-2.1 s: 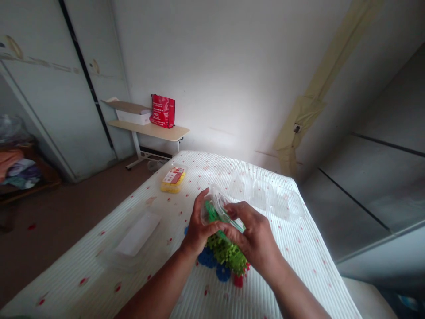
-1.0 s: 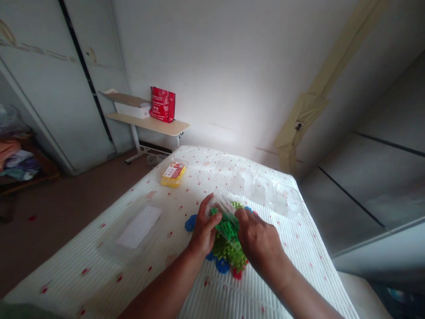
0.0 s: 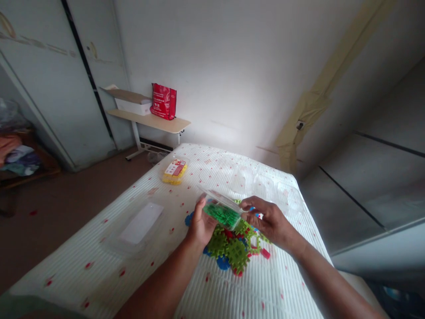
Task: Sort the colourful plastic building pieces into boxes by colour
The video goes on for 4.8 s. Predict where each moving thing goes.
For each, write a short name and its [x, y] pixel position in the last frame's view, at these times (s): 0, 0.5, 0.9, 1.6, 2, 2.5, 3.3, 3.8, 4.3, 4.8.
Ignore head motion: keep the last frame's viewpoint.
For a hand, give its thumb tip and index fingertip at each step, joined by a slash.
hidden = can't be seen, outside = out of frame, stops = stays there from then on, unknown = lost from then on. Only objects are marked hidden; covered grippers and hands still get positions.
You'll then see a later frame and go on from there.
clear plastic box: [222, 214] [216, 217] [214, 220] [213, 216] [213, 218] [211, 218] [215, 212] [245, 215] [208, 190] [217, 175]
clear plastic lid with label: [226, 201] [221, 201] [220, 204] [215, 199] [214, 199] [212, 200] [247, 198] [265, 208] [273, 204] [279, 204]
left hand: [206, 199]/[213, 194] [208, 200]/[214, 194] [207, 200]/[217, 198] [207, 200]/[214, 196] [207, 199]/[214, 197] [209, 200]/[214, 199] [219, 204]/[210, 188] [244, 210]/[235, 180] [213, 190]/[198, 170] [211, 164]/[212, 168]
right hand: [245, 216]/[241, 211] [231, 225]/[231, 228] [228, 230]/[228, 233] [228, 218]/[218, 206] [227, 213]/[216, 203] [222, 218]/[211, 209] [263, 207]/[265, 197] [280, 219]/[282, 213] [287, 223]/[289, 217] [296, 225]/[303, 221]

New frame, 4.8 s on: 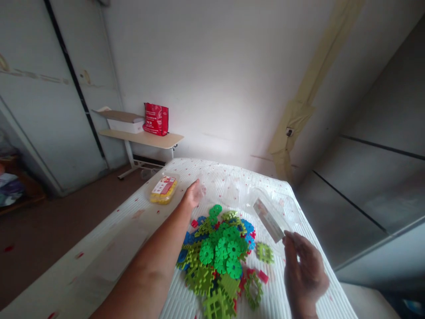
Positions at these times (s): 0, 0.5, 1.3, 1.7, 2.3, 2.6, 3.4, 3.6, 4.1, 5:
clear plastic lid with label: [268, 219] [269, 221] [267, 222] [228, 215] [117, 250] [122, 253] [121, 257] stops
clear plastic box for yellow pieces: [163, 193] [163, 193] [163, 193] [163, 193] [163, 193] [163, 193] [161, 193] [173, 190] [198, 232] [205, 240]
clear plastic lid with red label: [163, 184] [163, 184] [163, 184] [163, 184] [163, 184] [163, 184] [165, 185] [177, 183] [209, 225] [251, 212]
right hand: [288, 242]/[294, 236] [291, 244]/[298, 240] [287, 242]/[298, 238] [253, 237]/[264, 237] [112, 297]/[128, 286] [139, 289]/[139, 285] [153, 196]/[158, 186] [176, 197]/[178, 195] [205, 261]/[206, 248] [261, 235]/[265, 232]

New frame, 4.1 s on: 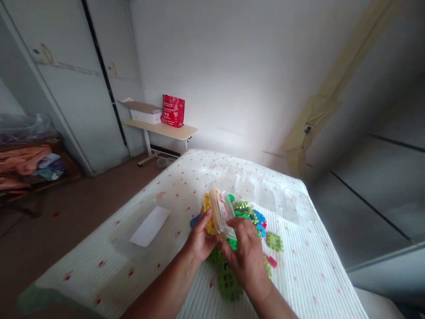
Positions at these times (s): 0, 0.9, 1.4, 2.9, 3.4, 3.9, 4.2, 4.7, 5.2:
clear plastic box for yellow pieces: [214, 215] [220, 223] [234, 220] [193, 174] [200, 175] [204, 174] stops
clear plastic lid with red label: [224, 211] [265, 203] [274, 224] [264, 224] [263, 222] [262, 219] [211, 202] [153, 219] [149, 222]
left hand: [211, 209]/[219, 202] [211, 216]/[220, 207] [244, 222]/[233, 190] [190, 166]/[191, 170] [204, 171]/[203, 166] [196, 164]/[193, 159] [180, 193]/[186, 184] [150, 196]/[155, 189] [142, 207]/[144, 199]
right hand: [223, 237]/[225, 227] [276, 222]/[280, 220] [288, 240]/[291, 238] [273, 244]/[276, 249] unknown

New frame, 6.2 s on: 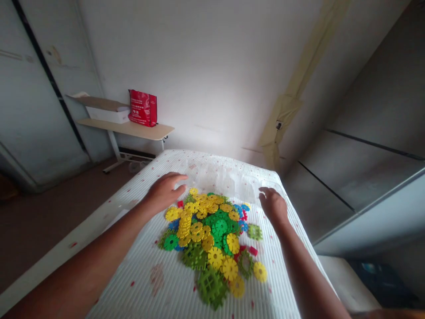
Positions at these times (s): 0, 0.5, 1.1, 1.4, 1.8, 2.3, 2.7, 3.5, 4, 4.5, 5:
pile of colourful building pieces: [209, 235] [209, 235] [209, 235] [209, 235] [214, 236] [214, 235] [215, 233] [212, 241] [210, 238] [214, 240] [216, 242]
left hand: [184, 185]/[188, 178] [204, 179]/[204, 171] [213, 183]/[212, 176] [210, 183]/[208, 173] [201, 232]/[195, 212] [214, 240]/[215, 215] [220, 223]/[215, 206] [200, 197]/[197, 194] [215, 206]/[213, 196] [242, 236]/[246, 220] [214, 318]/[228, 262]
right hand: [262, 195]/[259, 190] [261, 194]/[258, 192] [266, 196]/[264, 193] [265, 198]/[265, 191] [241, 256]/[248, 226] [224, 245]/[232, 214] [229, 229]/[229, 206] [230, 209]/[236, 200] [216, 211]/[219, 197] [244, 221]/[245, 208] [257, 256]/[258, 225]

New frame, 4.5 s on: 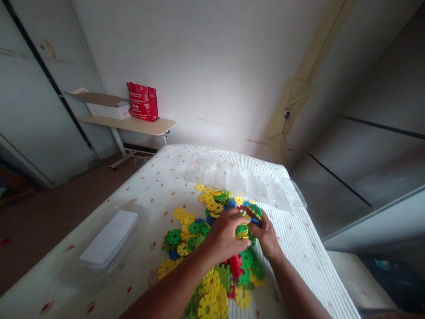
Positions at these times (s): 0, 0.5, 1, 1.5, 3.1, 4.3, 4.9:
left hand: [245, 240]/[250, 222] outside/[229, 273] [206, 273]/[217, 243] [220, 229]/[217, 206] [226, 191]/[223, 190] [223, 311]/[232, 280] [203, 282]/[225, 277]
right hand: [248, 223]/[249, 209] [262, 263]/[263, 228] [234, 273]/[238, 233] [239, 226]/[242, 209] [219, 202]/[227, 190] [253, 264]/[252, 231] [235, 287]/[243, 248]

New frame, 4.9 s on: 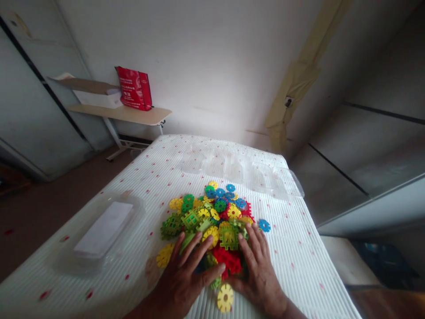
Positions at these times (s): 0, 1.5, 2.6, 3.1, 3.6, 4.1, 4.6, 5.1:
olive green building piece: hidden hidden hidden hidden [217, 223] [217, 220] [231, 210] [258, 211]
left hand: [200, 268]/[221, 263] [187, 192]/[190, 186] [182, 196]/[191, 192] [188, 201]/[193, 195] [191, 203]/[196, 198] [193, 204]/[196, 199] [191, 202]/[193, 198] [188, 199]/[189, 196]
right hand: [230, 271]/[238, 235] [237, 196]/[234, 188] [224, 211]/[217, 206] [235, 206]/[233, 203] [223, 220]/[213, 209] [225, 218]/[221, 216] [241, 208]/[238, 207] [263, 208]/[261, 201]

